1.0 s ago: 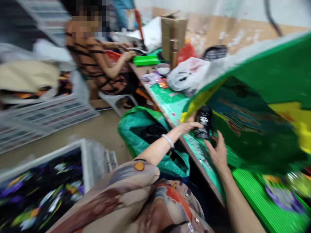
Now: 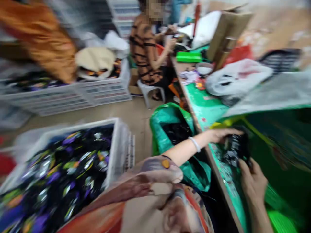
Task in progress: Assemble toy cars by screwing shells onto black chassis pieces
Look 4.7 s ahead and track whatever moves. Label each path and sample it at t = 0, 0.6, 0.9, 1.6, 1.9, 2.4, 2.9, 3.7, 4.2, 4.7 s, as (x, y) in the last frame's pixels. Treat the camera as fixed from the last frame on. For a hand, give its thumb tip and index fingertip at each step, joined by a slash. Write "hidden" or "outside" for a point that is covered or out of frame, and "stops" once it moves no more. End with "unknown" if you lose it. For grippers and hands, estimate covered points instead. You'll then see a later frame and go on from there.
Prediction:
black toy car: (238, 149) (238, 148) (237, 148) (231, 144) (230, 145) (230, 146) (227, 145) (185, 137) hidden hidden
left hand: (246, 134)/(244, 137) (242, 131)/(242, 133) (243, 130)/(245, 134) (238, 116)/(248, 131) (235, 114)/(247, 132) (231, 117)/(246, 130) (232, 119)/(242, 132) (187, 142)/(189, 135) (189, 153)/(190, 153) (177, 160)/(178, 161)
right hand: (241, 160)/(244, 156) (258, 161)/(249, 156) (256, 161)/(248, 155) (233, 160)/(239, 155) (227, 162)/(239, 153) (225, 160)/(239, 153) (223, 161)/(239, 152) (220, 163)/(222, 156) (206, 165)/(207, 159) unknown

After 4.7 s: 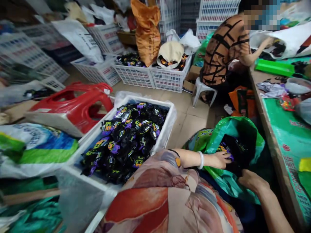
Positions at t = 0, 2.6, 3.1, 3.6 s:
teal-green woven sack of toy cars: (231, 155) (233, 159) (225, 138) (235, 150)
left hand: (222, 168)/(222, 169) (218, 136)/(220, 135) (186, 121)/(186, 120) (201, 129)/(200, 125)

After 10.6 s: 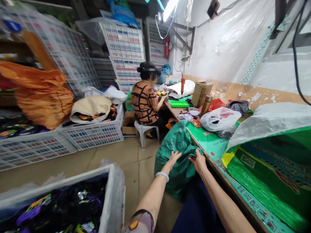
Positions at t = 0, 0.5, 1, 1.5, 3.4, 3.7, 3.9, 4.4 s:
teal-green woven sack of toy cars: (177, 159) (178, 152) (176, 155) (177, 151) hidden (178, 152) (178, 156) (175, 158)
yellow-green toy car shell piece: hidden hidden hidden hidden (149, 146) (151, 138) (163, 135) (194, 208)
left hand: (180, 155)/(177, 153) (189, 161)/(183, 155) (186, 169)/(183, 162) (176, 144)/(174, 139) unknown
right hand: (196, 150)/(194, 152) (190, 165)/(193, 157) (176, 145)/(177, 140) (177, 144)/(182, 143) (149, 147)/(148, 146) (153, 140)/(152, 139) (162, 134)/(161, 131) (192, 213)/(186, 197)

